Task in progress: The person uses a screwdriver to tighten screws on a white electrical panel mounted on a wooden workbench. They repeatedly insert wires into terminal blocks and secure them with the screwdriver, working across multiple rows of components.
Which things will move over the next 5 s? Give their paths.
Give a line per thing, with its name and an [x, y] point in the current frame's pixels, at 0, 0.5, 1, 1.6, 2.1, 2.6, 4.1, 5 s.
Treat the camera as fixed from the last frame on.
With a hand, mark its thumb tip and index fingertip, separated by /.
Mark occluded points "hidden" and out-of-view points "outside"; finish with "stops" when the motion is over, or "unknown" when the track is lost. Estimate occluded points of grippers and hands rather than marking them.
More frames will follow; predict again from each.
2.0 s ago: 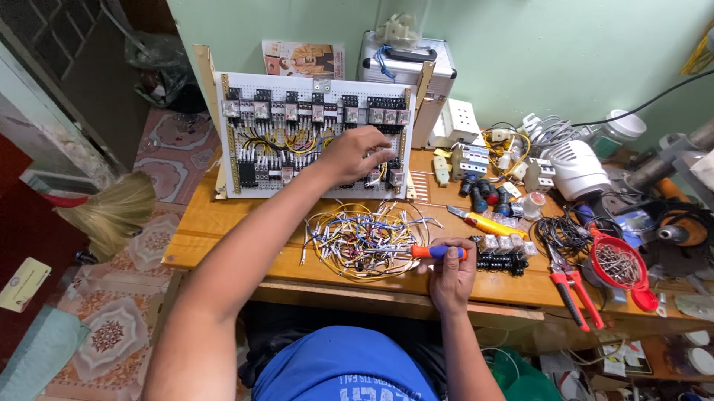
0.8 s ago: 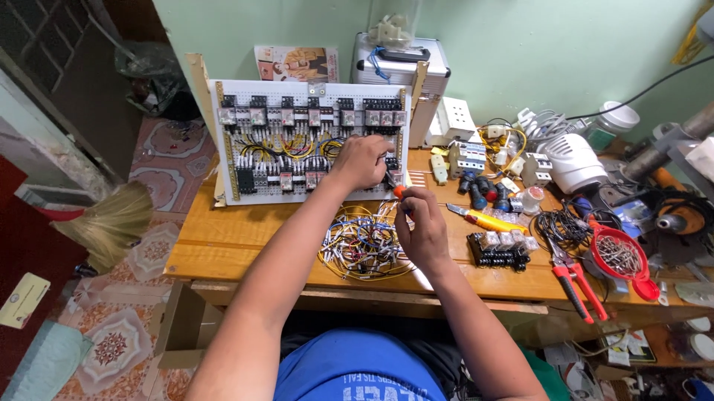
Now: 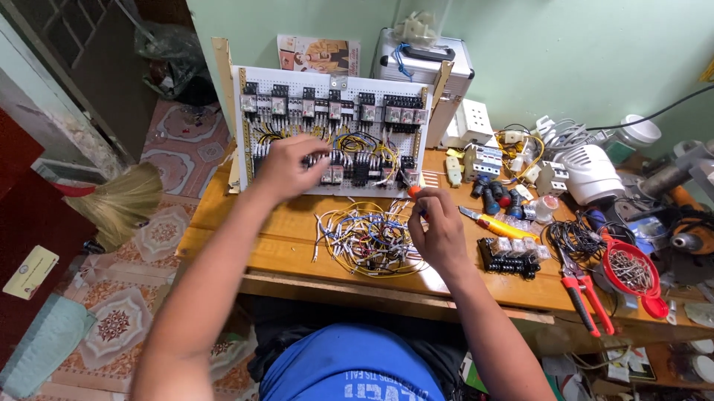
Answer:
left hand: [328, 160]/[332, 151] [273, 183]/[273, 160] [278, 165]/[276, 168] [284, 166]/[280, 168] [284, 168]/[281, 168] [283, 167]/[279, 167] [321, 112]/[322, 97] [325, 102]/[325, 108]

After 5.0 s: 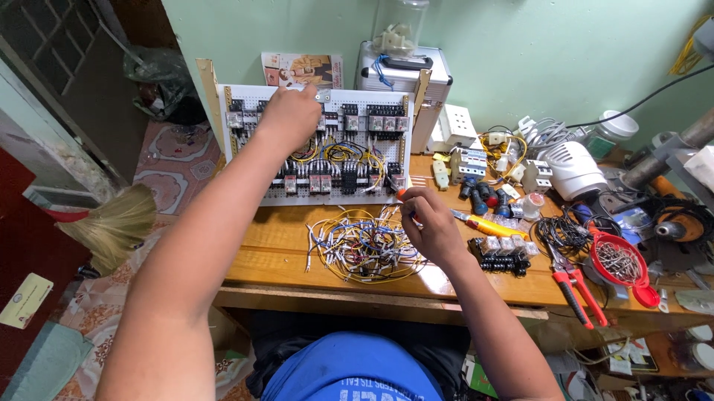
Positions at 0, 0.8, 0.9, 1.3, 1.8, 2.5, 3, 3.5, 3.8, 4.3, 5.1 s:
left hand: [309, 115]/[309, 120] [309, 112]/[310, 116] [308, 115]/[310, 114] [304, 119]/[310, 123] [304, 121]/[306, 118] [306, 120]/[306, 118] [302, 128]/[304, 114] [302, 111]/[308, 107] [304, 115]/[303, 93] [298, 113]/[299, 88] [303, 115]/[305, 82]
right hand: [403, 210]/[408, 214] [404, 210]/[408, 214] [404, 210]/[408, 214] [404, 209]/[408, 213] [404, 211]/[408, 215] [402, 211]/[407, 216] [398, 211]/[401, 217] [395, 212]/[400, 214] [395, 213]/[400, 215] [393, 211]/[399, 213] [395, 204]/[399, 200]

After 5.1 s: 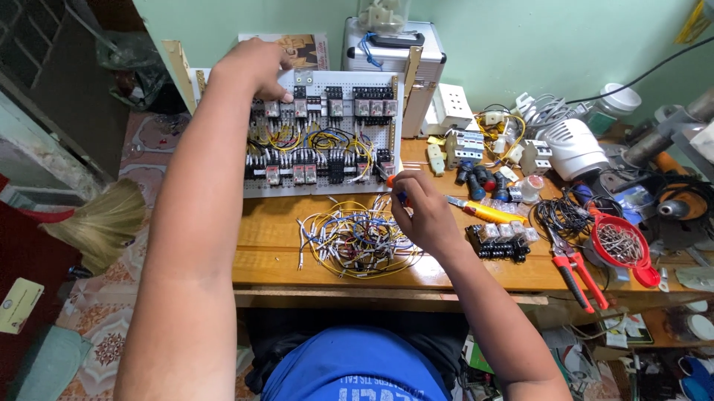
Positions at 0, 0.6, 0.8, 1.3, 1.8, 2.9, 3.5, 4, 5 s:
orange and blue screwdriver: [393, 184] [393, 184] [391, 187] [448, 172] [422, 169] [440, 190] [406, 195] [403, 195] [401, 177]
white electrical panel with relays: [299, 133] [299, 133] [299, 133] [303, 134] [306, 143] [305, 141] [305, 141] [304, 141] [309, 143]
left hand: [290, 103]/[290, 66] [177, 115]/[167, 106] [206, 144]/[185, 140] [218, 146]/[211, 147] [226, 156]/[216, 162] [198, 155]/[215, 169] [203, 155]/[216, 172] [197, 158]/[196, 157] [381, 153]/[376, 151]
right hand: [392, 196]/[396, 192] [393, 200]/[394, 198] [390, 203]/[386, 205] [459, 137]/[463, 126] [411, 148]/[418, 140] [446, 191]/[463, 180] [407, 211]/[405, 210] [402, 213]/[400, 209] [406, 194]/[398, 180]

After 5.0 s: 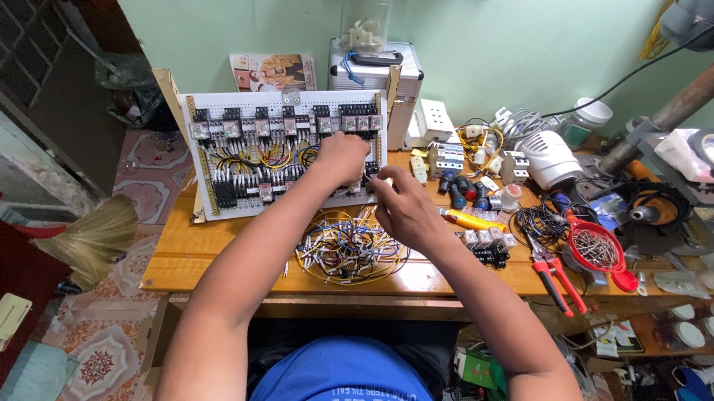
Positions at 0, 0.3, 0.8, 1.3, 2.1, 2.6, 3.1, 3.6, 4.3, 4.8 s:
orange and blue screwdriver: [375, 182] [373, 181] [381, 185] [374, 188] [385, 196] stops
right hand: [381, 198]/[372, 184] [377, 198]/[369, 187] [387, 194]/[379, 188] [381, 205]/[369, 195] [394, 203]/[377, 194] [402, 201]/[381, 190] [389, 209]/[389, 192] [390, 214]/[397, 197] [386, 210]/[396, 189] [379, 206]/[398, 198]

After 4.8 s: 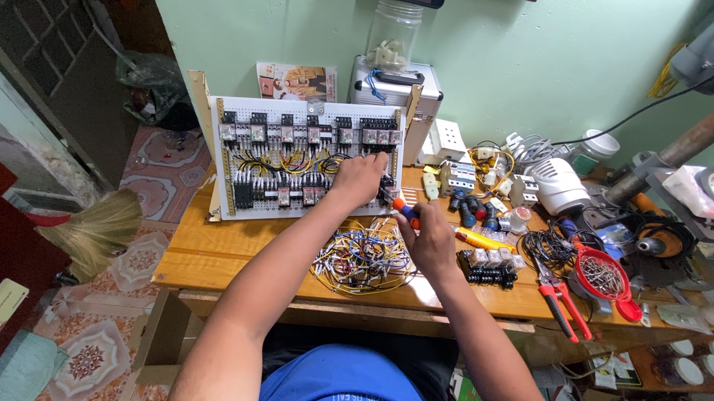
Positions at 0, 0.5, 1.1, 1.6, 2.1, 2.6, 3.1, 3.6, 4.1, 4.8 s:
orange and blue screwdriver: [400, 206] [399, 201] [397, 202] [396, 204] [400, 209] [399, 208] [398, 208] [389, 197] [384, 197] [389, 203]
right hand: [394, 219]/[413, 212] [398, 212]/[397, 205] [396, 216]/[405, 213] [393, 216]/[404, 210] [399, 222]/[404, 213] [396, 222]/[403, 213] [396, 222]/[402, 216] [391, 205]/[394, 196] [390, 207]/[388, 204] [402, 211]/[380, 206]

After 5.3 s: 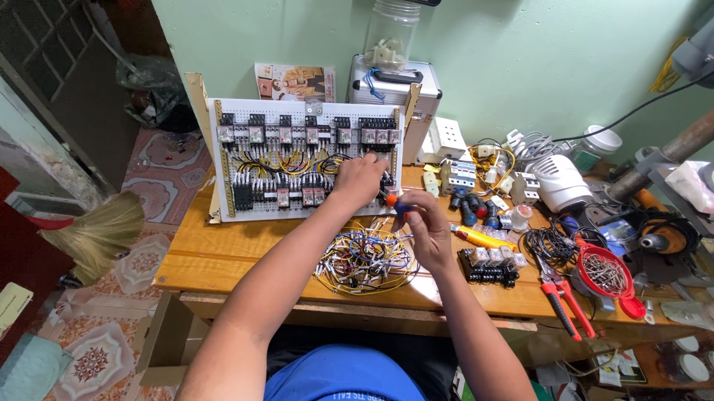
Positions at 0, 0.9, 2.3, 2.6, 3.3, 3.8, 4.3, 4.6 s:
right hand: [414, 213]/[404, 203] [407, 219]/[412, 206] [413, 227]/[408, 209] [414, 225]/[408, 208] [422, 222]/[415, 207] [419, 221]/[411, 206] [432, 218]/[421, 204] [419, 218]/[409, 204]

